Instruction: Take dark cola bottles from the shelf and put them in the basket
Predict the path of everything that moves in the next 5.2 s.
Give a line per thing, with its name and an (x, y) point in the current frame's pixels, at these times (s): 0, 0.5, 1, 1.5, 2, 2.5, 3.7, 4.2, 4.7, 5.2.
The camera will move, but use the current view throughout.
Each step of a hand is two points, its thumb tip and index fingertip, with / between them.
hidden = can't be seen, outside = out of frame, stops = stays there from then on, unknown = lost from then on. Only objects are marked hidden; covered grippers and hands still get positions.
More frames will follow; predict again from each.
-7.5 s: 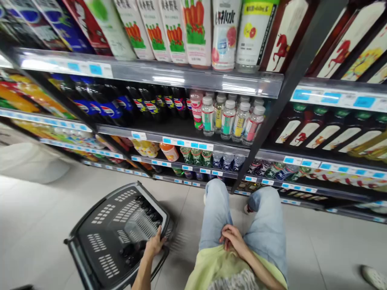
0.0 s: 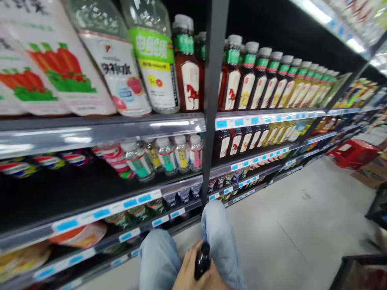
dark cola bottle with lime label: (203, 261) (212, 258) (210, 257) (210, 259) (210, 258) (209, 252) (206, 271) (197, 276) outside outside
left hand: (205, 270)/(204, 243) outside/(202, 270) outside/(200, 268) outside/(203, 274) outside outside/(199, 264) (205, 265)/(196, 254) (182, 276)/(177, 288) outside outside

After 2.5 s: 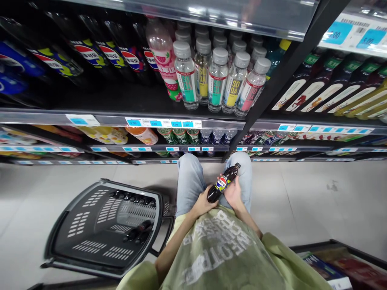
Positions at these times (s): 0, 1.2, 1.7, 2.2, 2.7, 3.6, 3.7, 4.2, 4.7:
dark cola bottle with lime label: (223, 183) (217, 191) (210, 191) (203, 196) (183, 199) (138, 235) (140, 234) (148, 233) (146, 232)
left hand: (217, 202)/(215, 186) (222, 190)/(216, 180) (204, 187)/(200, 192) (181, 204)/(176, 217) (147, 210)/(146, 226) (124, 238)/(124, 249) (126, 238)/(126, 249) (138, 235)/(138, 245) (126, 240)/(127, 249)
right hand: (237, 174)/(224, 174) (212, 196)/(215, 176) (204, 208)/(207, 195) (204, 208)/(203, 193) (205, 204)/(205, 195) (205, 203)/(206, 198) stops

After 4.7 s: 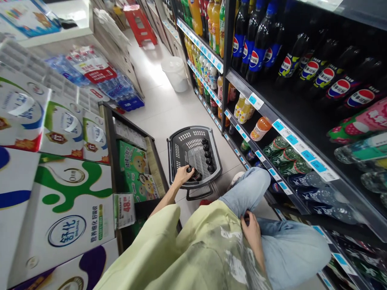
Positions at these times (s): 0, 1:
left hand: (193, 168)/(189, 173) (186, 162)/(182, 162)

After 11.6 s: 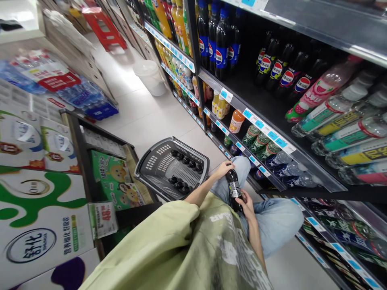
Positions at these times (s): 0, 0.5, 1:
left hand: (235, 166)/(232, 169) (234, 167)/(232, 169) (227, 177)/(223, 175)

